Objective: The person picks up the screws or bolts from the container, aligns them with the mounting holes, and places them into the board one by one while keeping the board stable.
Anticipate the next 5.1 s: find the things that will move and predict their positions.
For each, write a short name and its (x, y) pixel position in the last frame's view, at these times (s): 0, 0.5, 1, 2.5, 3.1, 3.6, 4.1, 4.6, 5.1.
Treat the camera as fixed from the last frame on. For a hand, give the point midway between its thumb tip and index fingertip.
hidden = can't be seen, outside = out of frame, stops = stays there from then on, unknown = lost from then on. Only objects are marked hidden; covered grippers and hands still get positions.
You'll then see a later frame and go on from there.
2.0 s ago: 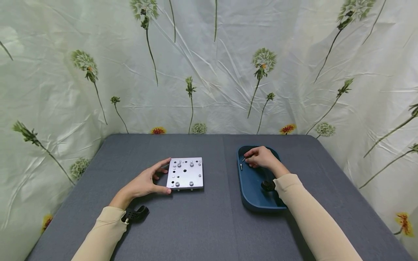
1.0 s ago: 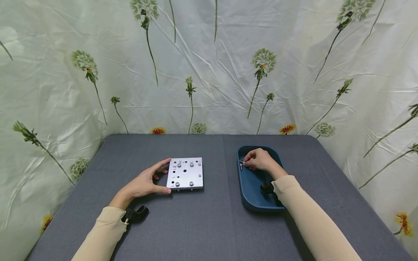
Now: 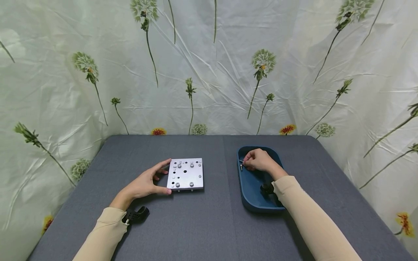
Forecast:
small silver screw: (241, 162) (241, 160) (241, 157) (228, 148) (216, 148) (209, 149) (204, 152) (201, 156) (198, 159)
right hand: (243, 164) (242, 163) (242, 159) (229, 149) (217, 149) (209, 150) (203, 152) (200, 156) (196, 161)

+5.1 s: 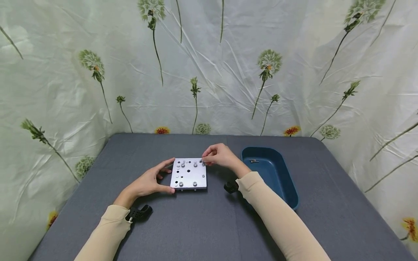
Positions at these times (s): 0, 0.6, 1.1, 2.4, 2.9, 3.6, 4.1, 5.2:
right hand: (200, 160) (199, 161) (197, 162) (200, 160) (203, 158) (213, 153) (221, 150) (247, 155)

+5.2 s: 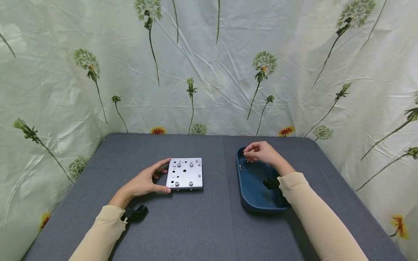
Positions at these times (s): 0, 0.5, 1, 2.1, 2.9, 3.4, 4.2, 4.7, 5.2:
small silver screw: (248, 161) (248, 161) (248, 161) (248, 162) (249, 161) (248, 160) (247, 157) (247, 155) (242, 149)
right hand: (243, 155) (247, 161) (248, 162) (249, 163) (249, 165) (249, 165) (249, 160) (247, 156) (242, 152)

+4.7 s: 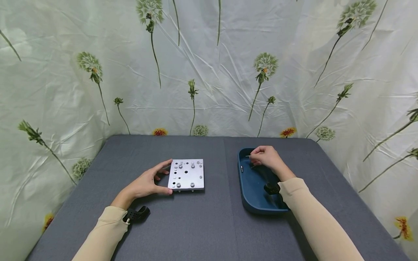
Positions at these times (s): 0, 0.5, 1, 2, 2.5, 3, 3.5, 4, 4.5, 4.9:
small silver screw: (248, 156) (243, 150) (235, 150) (214, 152) (204, 157) (197, 161) (190, 165) (184, 168) (181, 174) (181, 177)
right hand: (249, 157) (244, 153) (236, 151) (214, 152) (204, 158) (197, 162) (190, 165) (183, 169) (180, 174) (181, 176)

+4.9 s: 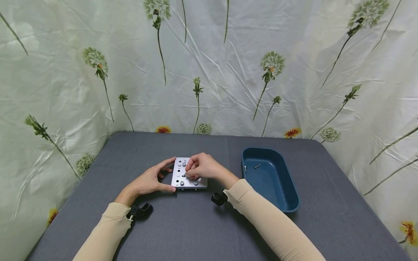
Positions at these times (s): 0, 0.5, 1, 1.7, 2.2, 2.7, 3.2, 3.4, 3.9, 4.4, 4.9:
right hand: (184, 174) (182, 175) (181, 176) (182, 175) (186, 173) (191, 168) (197, 165) (199, 165) (206, 163) (216, 161) (228, 158)

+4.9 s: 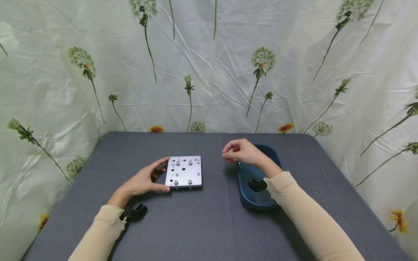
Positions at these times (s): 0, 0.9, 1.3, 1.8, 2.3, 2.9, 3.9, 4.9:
right hand: (221, 156) (240, 159) (246, 164) (247, 166) (249, 166) (250, 167) (251, 169) (250, 159)

